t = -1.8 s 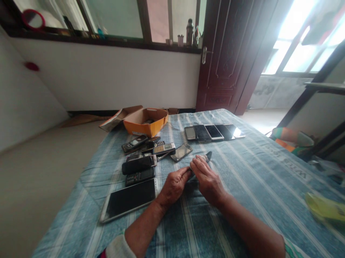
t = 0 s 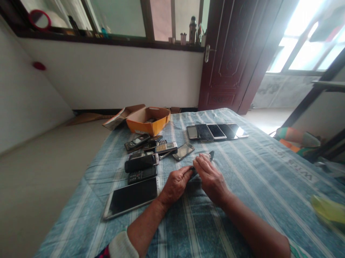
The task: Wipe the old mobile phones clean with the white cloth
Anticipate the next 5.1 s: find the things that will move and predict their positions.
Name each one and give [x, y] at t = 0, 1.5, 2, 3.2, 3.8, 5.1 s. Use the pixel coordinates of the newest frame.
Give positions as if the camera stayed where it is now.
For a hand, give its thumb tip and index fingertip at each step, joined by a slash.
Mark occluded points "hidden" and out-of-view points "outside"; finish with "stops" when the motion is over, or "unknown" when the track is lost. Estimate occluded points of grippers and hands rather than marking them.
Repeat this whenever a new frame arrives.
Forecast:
small white cloth: [207, 156] [207, 154] [204, 158] [203, 159] [203, 158] [198, 158]
left hand: [195, 171]/[199, 166] [195, 171]/[199, 167] [195, 171]/[199, 167] [196, 172]/[199, 170] [195, 171]/[198, 173] [195, 172]/[198, 174]
right hand: [202, 172]/[191, 163] [203, 170]/[193, 161] [200, 173]/[190, 164] [200, 175]/[187, 168] [194, 173]/[187, 168] [200, 164]/[195, 164]

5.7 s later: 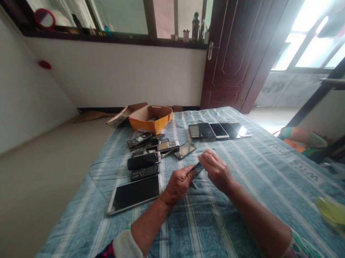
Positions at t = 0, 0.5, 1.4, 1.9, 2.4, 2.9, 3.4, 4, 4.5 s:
small white cloth: [201, 157] [198, 159] [197, 161] [199, 158] [196, 164] [209, 155] [198, 162] [200, 162] [203, 161]
right hand: [204, 163]/[197, 161] [200, 167]/[193, 166] [199, 168]/[192, 165] [200, 166]/[194, 165] [198, 168]/[192, 170] [211, 156]/[204, 157] [198, 168]/[193, 169] [201, 165]/[196, 169] [204, 163]/[199, 168]

